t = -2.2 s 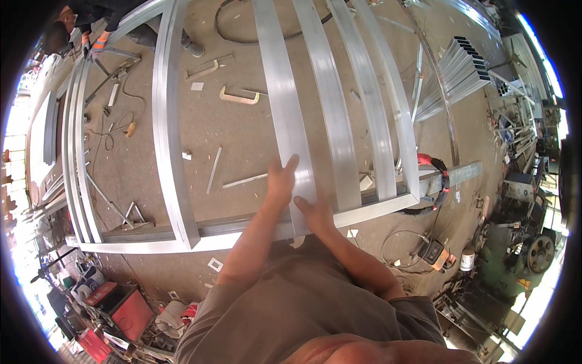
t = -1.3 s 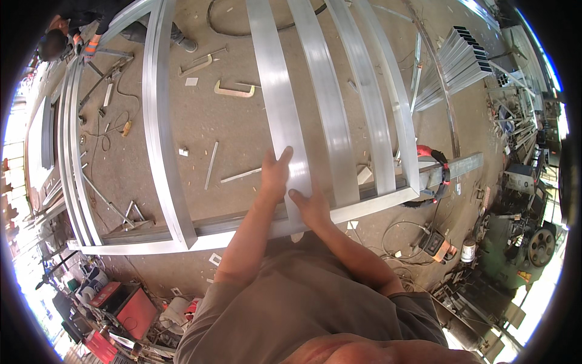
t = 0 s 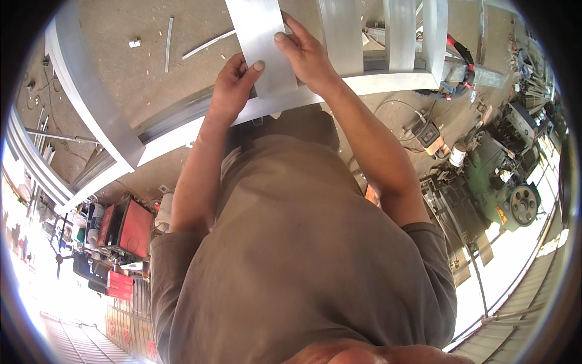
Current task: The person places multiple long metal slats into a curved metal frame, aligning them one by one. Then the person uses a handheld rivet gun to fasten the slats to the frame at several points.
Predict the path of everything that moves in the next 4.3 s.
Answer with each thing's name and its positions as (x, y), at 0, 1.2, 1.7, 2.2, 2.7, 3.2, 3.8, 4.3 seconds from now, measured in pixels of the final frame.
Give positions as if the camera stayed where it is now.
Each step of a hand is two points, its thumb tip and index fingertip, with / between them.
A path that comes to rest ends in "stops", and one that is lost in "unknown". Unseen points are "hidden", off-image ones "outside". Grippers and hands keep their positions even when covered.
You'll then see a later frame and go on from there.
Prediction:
long silver metal slat: (255, 18) (252, 10) outside hidden hidden hidden hidden hidden
left hand: (261, 62)/(259, 57) (261, 62)/(255, 55) (249, 65)/(231, 47) (249, 109)/(223, 107) (294, 128)/(266, 129) (377, 47)/(353, 18) (241, 11)/(224, 7) (201, 34)/(199, 29)
right hand: (275, 38)/(277, 17) (275, 37)/(278, 17) (397, 32)/(393, 19) unknown

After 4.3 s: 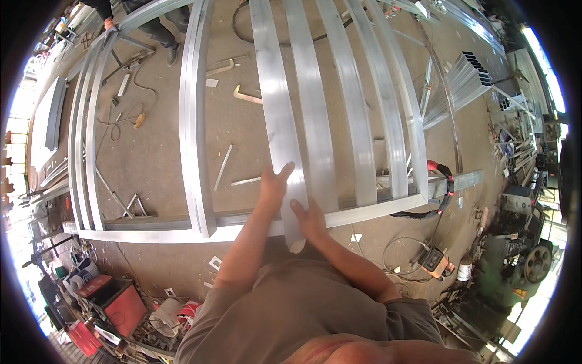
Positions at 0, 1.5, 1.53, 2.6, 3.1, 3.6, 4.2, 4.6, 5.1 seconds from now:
long silver metal slat: (276, 96) (271, 107) (271, 117) (271, 168) (272, 168) (262, 96) (267, 88) stops
long silver metal slat: hidden hidden hidden hidden hidden hidden (473, 95) (465, 92) (494, 122)
left hand: (290, 165)/(284, 161) (275, 164)/(270, 165) (276, 170)/(270, 170) (268, 186)/(269, 188) (269, 186)/(269, 187) (264, 189)/(250, 178) (281, 253)/(270, 251) (294, 288)/(283, 287) (330, 247)/(319, 244)
right hand: (293, 202)/(303, 200) (280, 187)/(290, 183) (280, 188)/(290, 183) (282, 186)/(282, 176) (283, 186)/(283, 176) (316, 189)/(322, 174) (476, 101)/(462, 99) (474, 83)/(465, 80) (506, 115)/(498, 109)

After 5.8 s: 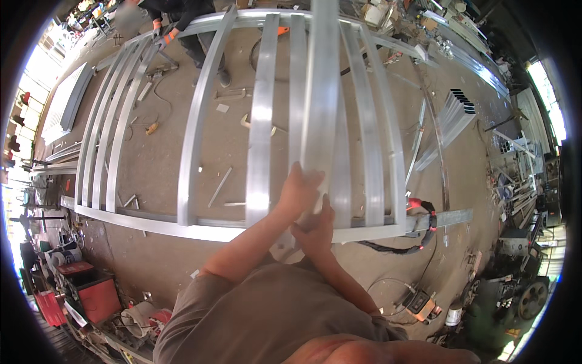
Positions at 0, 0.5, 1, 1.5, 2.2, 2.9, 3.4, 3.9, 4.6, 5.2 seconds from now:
long silver metal slat: (321, 96) (240, 118) (237, 122) (233, 124) (233, 123) (233, 123) (234, 123) (234, 126) (228, 185) (222, 187)
left hand: (323, 174)/(308, 173) (242, 180)/(240, 178) (233, 171)/(233, 168) (229, 171)/(229, 168) (228, 170)/(228, 168) (228, 169)/(224, 170) (229, 170)/(225, 169) (228, 170)/(224, 167) (217, 208)/(220, 210) (212, 206)/(215, 207)
right hand: (299, 223)/(329, 196) (244, 210)/(256, 207) (232, 199)/(245, 195) (229, 200)/(239, 195) (227, 198)/(236, 194) (226, 198)/(236, 194) (228, 198)/(237, 194) (229, 198)/(241, 195) (229, 197)/(232, 196) (223, 198)/(227, 198)

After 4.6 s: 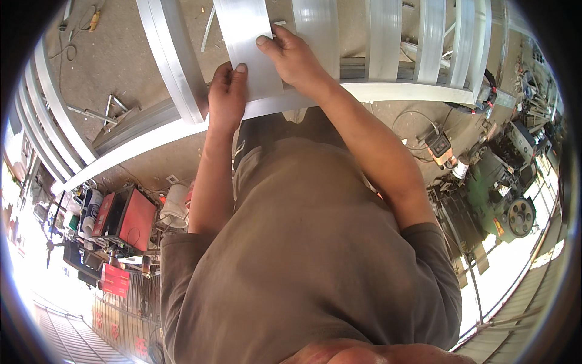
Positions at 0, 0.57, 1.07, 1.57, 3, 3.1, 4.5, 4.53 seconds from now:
long silver metal slat: (243, 20) (232, 26) (231, 29) (227, 14) outside stops
left hand: (243, 66)/(243, 65) (231, 64)/(233, 63) (230, 65)/(228, 61) (228, 68)/(215, 53) (313, 178)/(296, 179) (317, 177)/(299, 178) (380, 57)/(332, 41) (357, 52)/(310, 39)
right hand: (259, 41)/(260, 36) (247, 44)/(250, 40) stops

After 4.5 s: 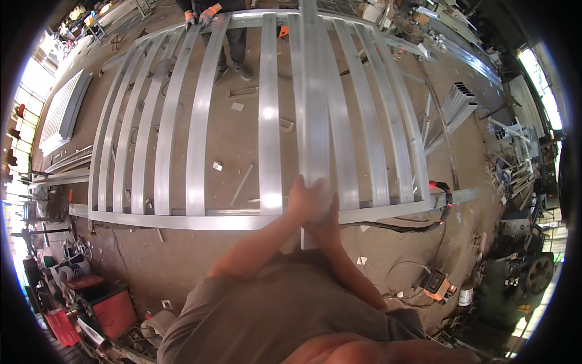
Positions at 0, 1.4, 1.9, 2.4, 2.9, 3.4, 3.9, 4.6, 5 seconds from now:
long silver metal slat: (315, 100) (233, 105) (234, 105) (235, 109) (235, 173) (232, 172) stops
left hand: (325, 181)/(306, 182) (243, 162)/(242, 164) (242, 161)/(242, 164) (239, 163)/(235, 165) (236, 194)/(237, 198) (229, 194)/(232, 197) (223, 194)/(227, 197) stops
right hand: (307, 221)/(336, 199) (247, 191)/(257, 189) (248, 189)/(256, 186) (244, 189)/(255, 184) (244, 191)/(250, 183) (242, 200)/(248, 191) (237, 200)/(242, 191) stops

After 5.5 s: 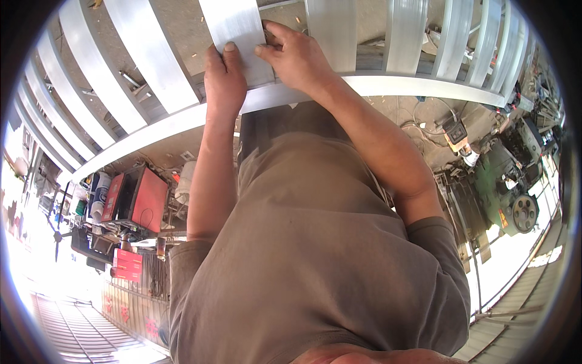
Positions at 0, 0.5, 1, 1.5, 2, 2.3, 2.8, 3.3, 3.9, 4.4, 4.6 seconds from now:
long silver metal slat: (232, 18) (209, 21) hidden hidden hidden hidden hidden hidden hidden hidden hidden
left hand: (231, 45)/(229, 47) (271, 79)/(255, 53) (253, 118)/(241, 99) (244, 114)/(232, 93) (271, 114)/(252, 98) (322, 110)/(313, 95) (423, 112)/(431, 88) (421, 85)/(426, 62) (418, 91)/(421, 60) (422, 87)/(426, 58) (419, 99)/(416, 74)
right hand: (258, 51)/(262, 30) (278, 48)/(281, 20) (327, 92)/(334, 98) (345, 128)/(349, 122) (355, 128)/(356, 125) (357, 135)/(357, 132) (374, 132)/(372, 130) (404, 120)/(402, 119) (495, 86)/(498, 83) (497, 72)/(493, 69) (497, 70)/(494, 65)

